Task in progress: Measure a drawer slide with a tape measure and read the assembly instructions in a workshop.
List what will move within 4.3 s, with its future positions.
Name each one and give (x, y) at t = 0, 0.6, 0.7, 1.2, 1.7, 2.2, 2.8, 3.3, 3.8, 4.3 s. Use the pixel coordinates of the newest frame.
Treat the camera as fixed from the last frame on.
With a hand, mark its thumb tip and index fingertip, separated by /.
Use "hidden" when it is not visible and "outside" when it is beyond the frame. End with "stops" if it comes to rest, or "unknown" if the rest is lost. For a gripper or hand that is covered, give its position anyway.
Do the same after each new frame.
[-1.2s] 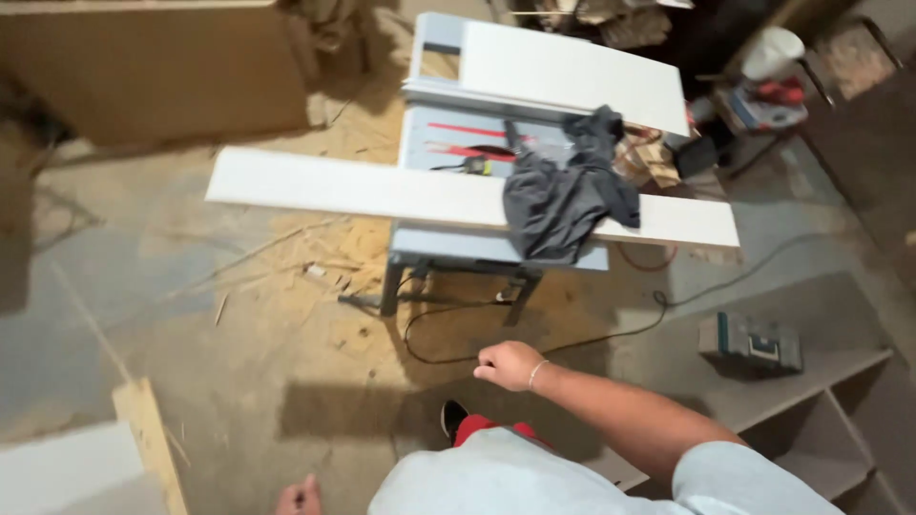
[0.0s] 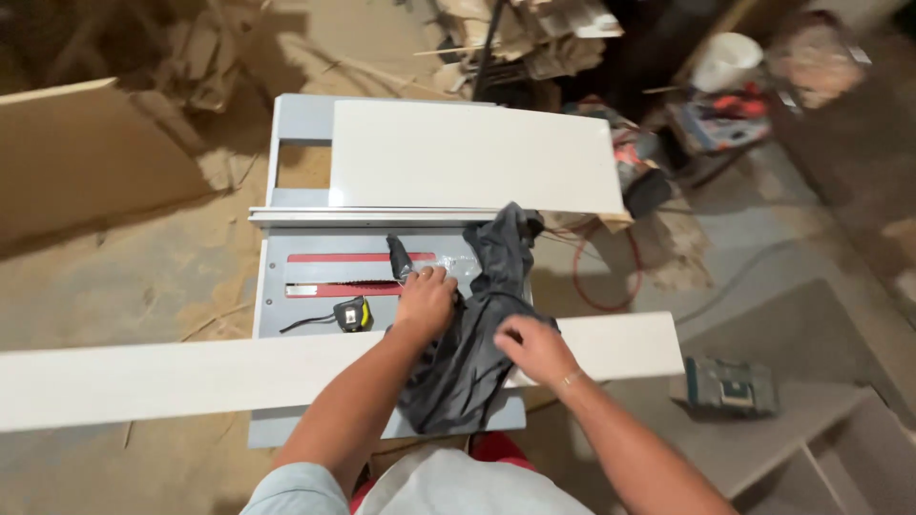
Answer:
clear plastic bag with label: (452, 269) (462, 252) (467, 275) (503, 301) (424, 442) (439, 447) (461, 438) (446, 477) outside outside
left hand: (451, 295)/(449, 292) (410, 286)/(411, 286) (433, 281)/(434, 279) (485, 307)/(497, 308) (391, 349)/(421, 365) (383, 378)/(417, 383) (401, 464)/(428, 455) (385, 510)/(408, 500) outside outside
right hand: (494, 340)/(497, 332) (472, 241)/(471, 241) (485, 244)/(483, 244) (505, 292)/(505, 293) (429, 431)/(418, 386) (468, 480)/(455, 455) (429, 295)/(416, 268) (418, 282)/(410, 266) (412, 299)/(416, 299) outside

